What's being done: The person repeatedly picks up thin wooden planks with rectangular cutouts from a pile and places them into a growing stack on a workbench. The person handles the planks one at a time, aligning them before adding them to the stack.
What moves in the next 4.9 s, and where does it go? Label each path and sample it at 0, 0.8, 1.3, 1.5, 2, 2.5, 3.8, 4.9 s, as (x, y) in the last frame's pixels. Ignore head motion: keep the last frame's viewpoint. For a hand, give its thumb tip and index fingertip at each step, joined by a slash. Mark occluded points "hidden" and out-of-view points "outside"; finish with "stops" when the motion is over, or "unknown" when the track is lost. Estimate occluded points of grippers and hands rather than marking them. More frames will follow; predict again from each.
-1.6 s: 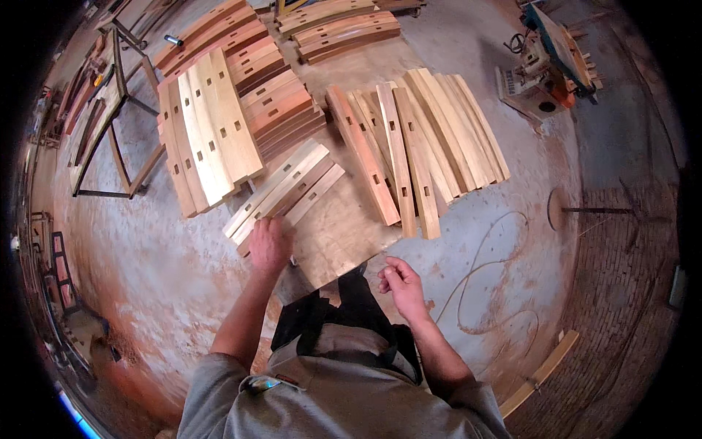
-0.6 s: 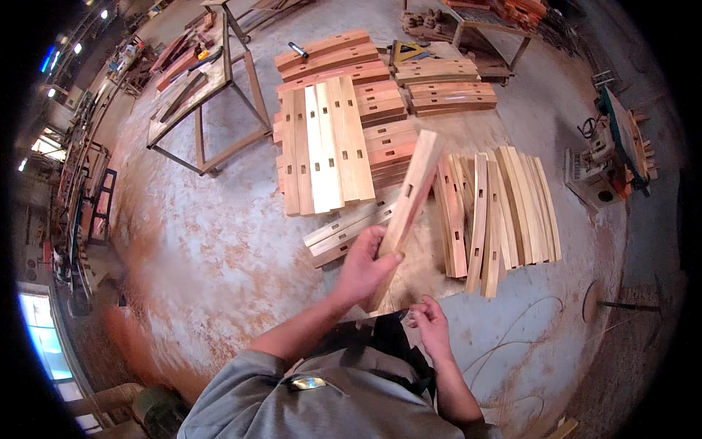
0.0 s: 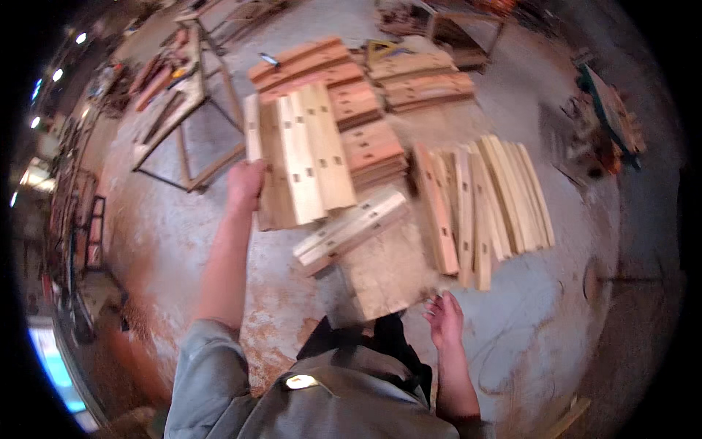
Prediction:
pale pinkish slotted plank: (254, 148) (251, 153) (259, 162) (259, 162) (259, 162) (265, 162) (257, 146) (257, 146)
reddish slotted plank: (437, 209) (437, 209) (429, 198) (429, 210) (427, 218) (294, 163) (271, 145) (271, 145)
light tan slotted plank: (465, 216) (465, 216) (465, 216) (465, 216) (465, 216) (465, 216) (464, 199) (443, 239)
left hand: (263, 164)/(263, 168) (256, 164)/(257, 165) (237, 248)/(233, 242) (256, 265)/(253, 259) (293, 273)/(290, 263) (277, 221)/(265, 201) (280, 233)/(249, 206) (424, 268)/(425, 242)
right hand: (445, 295)/(441, 290) (430, 253)/(443, 240) (441, 232)/(448, 228) (436, 232)/(438, 234) (449, 244)/(425, 246) (314, 188)/(333, 183) (453, 254)/(481, 229) (425, 276)/(447, 249)

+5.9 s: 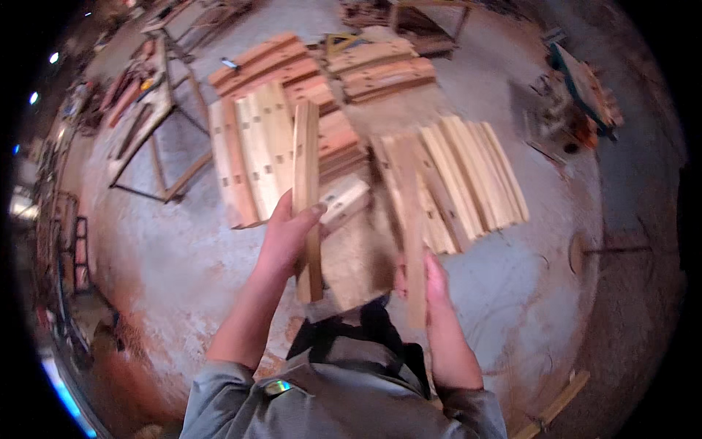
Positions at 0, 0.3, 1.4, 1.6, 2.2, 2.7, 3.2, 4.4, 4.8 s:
light tan slotted plank: (307, 198) (250, 149) (251, 156) stops
tan slotted plank: (414, 228) (418, 233) (263, 138) (261, 137) (265, 152) stops
brown slotted plank: (441, 200) (441, 200) (441, 200) (441, 200) (441, 200) (432, 183) (431, 209) (304, 121) (279, 137)
left hand: (316, 207)/(315, 193) (253, 152)/(239, 151) (246, 189)/(226, 168) (248, 192)/(228, 172) (235, 194)/(220, 174) (245, 262)/(239, 251) (282, 272)/(275, 258) (268, 280)/(262, 268) (264, 281)/(259, 269)
right hand: (431, 247)/(403, 259) (424, 254)/(417, 239) (270, 164)/(273, 143) (266, 169)/(272, 145) (287, 176)/(298, 153) (447, 223)/(457, 219) (445, 229)/(421, 239) (323, 169)/(338, 158) (292, 153)/(301, 154)

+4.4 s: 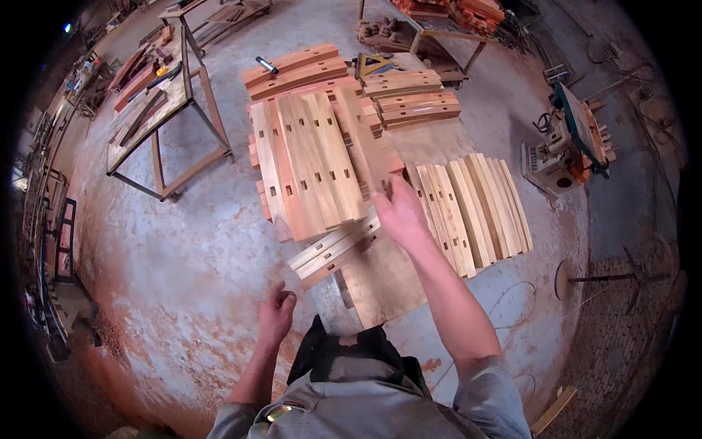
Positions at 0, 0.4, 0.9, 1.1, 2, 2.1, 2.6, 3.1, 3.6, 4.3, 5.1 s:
brown slotted plank: (361, 143) (333, 154) (331, 162) stops
golden brown slotted plank: (426, 209) (426, 209) (426, 209) (426, 209) (426, 240) (422, 250) (426, 263) (436, 247) (394, 260) (388, 254) (399, 263)
yellowish slotted plank: (437, 214) (437, 214) (437, 214) (437, 214) (437, 214) (437, 214) (437, 214) (437, 214) (437, 214) (437, 214) (412, 255)
left hand: (291, 297)/(282, 283) (285, 297)/(278, 284) (332, 296)/(327, 283) (387, 283)/(380, 267) (404, 269)/(407, 264) (391, 276)/(396, 273) (372, 277)/(397, 292) (380, 293)/(375, 270) (341, 298)/(338, 284) (330, 283)/(326, 267) (417, 288)/(414, 282)
right hand: (376, 193)/(387, 183) (345, 172)/(350, 174) (438, 294)/(432, 296) (447, 291)/(442, 291) (451, 317)/(446, 318) (450, 315)/(445, 316) (443, 311)/(438, 313) (437, 312)/(432, 315) (438, 315)/(434, 317) (453, 294)/(448, 295) (409, 321)/(410, 313)

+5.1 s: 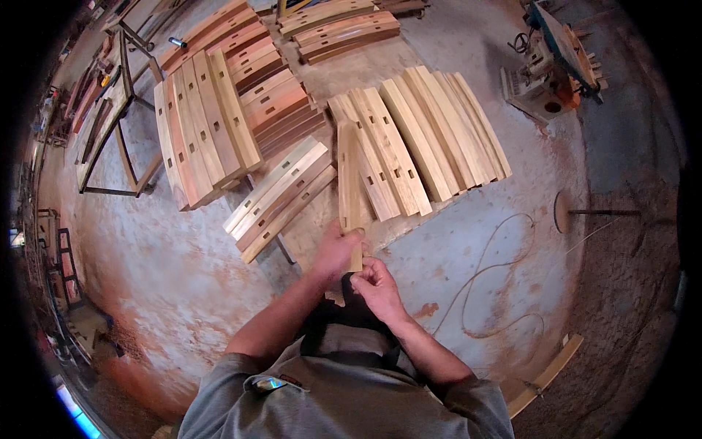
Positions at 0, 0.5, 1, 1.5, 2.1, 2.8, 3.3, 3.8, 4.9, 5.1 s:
yellowish slotted plank: (350, 195) (327, 212) (320, 215) (313, 212) (302, 218) (296, 224) stops
pale yellow knotty slotted plank: (388, 151) (388, 151) (388, 151) (388, 151) (384, 165) (345, 182) (355, 172) (360, 187) (371, 174) (376, 179)
left hand: (360, 234)/(360, 227) (315, 240)/(332, 245) (295, 264)/(283, 249) (279, 255)/(277, 240) (304, 247)/(293, 228) (344, 244)/(336, 215) (344, 250)/(335, 214) (341, 250)/(341, 218) (347, 253)/(334, 218) (348, 256)/(336, 220)
right hand: (357, 274)/(358, 264) (391, 250)/(387, 249) (415, 231)/(411, 232) (420, 213)/(416, 216) (407, 232)/(409, 228) (378, 258)/(377, 254) (369, 255)/(368, 250) (372, 256)/(370, 254) (375, 255)/(372, 253) (380, 240)/(375, 237)

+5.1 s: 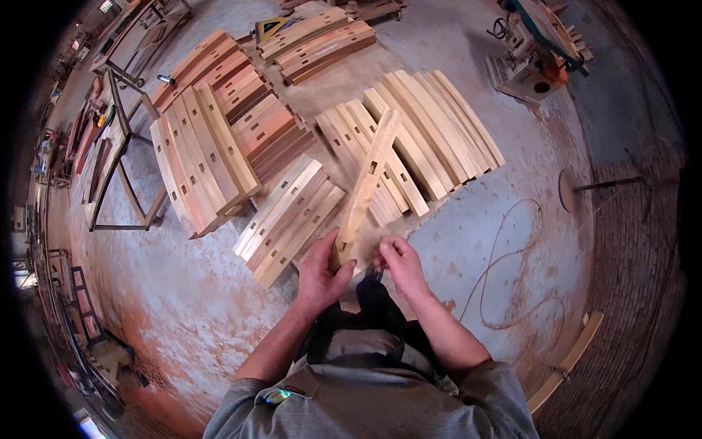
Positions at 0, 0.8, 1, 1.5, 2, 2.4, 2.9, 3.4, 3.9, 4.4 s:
pale yellow knotty slotted plank: (367, 188) (384, 191) (392, 193) (336, 169) (236, 117) (228, 128) (226, 130) stops
left hand: (352, 264)/(336, 231) (357, 272)/(344, 237) (359, 279)/(352, 242) (347, 270)/(329, 231) (224, 264)/(217, 247) (211, 233)/(198, 216) (201, 225)/(204, 215) (211, 215)/(178, 205) (223, 202)/(184, 186) (239, 188)/(203, 163)
right hand: (381, 245)/(377, 243) (379, 218)/(371, 201) (387, 217)/(373, 202) (346, 232)/(339, 210) (261, 152)/(274, 135) (245, 151)/(252, 136) (257, 160)/(259, 145) (331, 203)/(330, 194) (369, 234)/(367, 227) (372, 241)/(370, 235)

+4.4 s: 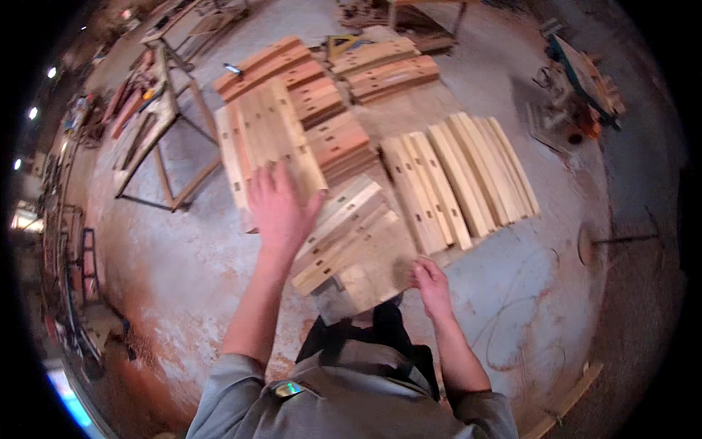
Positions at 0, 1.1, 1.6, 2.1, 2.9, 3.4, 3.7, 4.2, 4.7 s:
golden brown slotted plank: (341, 241) (341, 241) (341, 241) (341, 241) (341, 241) (341, 241) (348, 241) (351, 241) (357, 233)
yellowish slotted plank: (348, 251) (348, 251) (348, 251) (348, 251) (348, 251) (348, 251) (353, 250) (355, 249) (363, 241)
cream yellow slotted plank: (444, 191) (443, 195) (405, 235) (329, 215) (370, 255) (372, 246) (358, 256) (362, 251) (368, 249)
left hand: (310, 194)/(281, 162) (367, 294)/(362, 276) (404, 273)/(388, 252) (307, 252)/(303, 235) (338, 298)/(336, 278) (331, 275)/(321, 248) (323, 239)/(312, 213) (330, 231)/(322, 205) (324, 274)/(316, 249)
right hand: (416, 267)/(414, 260) (463, 247)/(455, 250) (389, 305)/(385, 304) (437, 270)/(432, 273) (426, 266)/(421, 268) (392, 269)/(386, 272) (354, 269)/(352, 276) (347, 265)/(342, 273) (424, 266)/(419, 268)

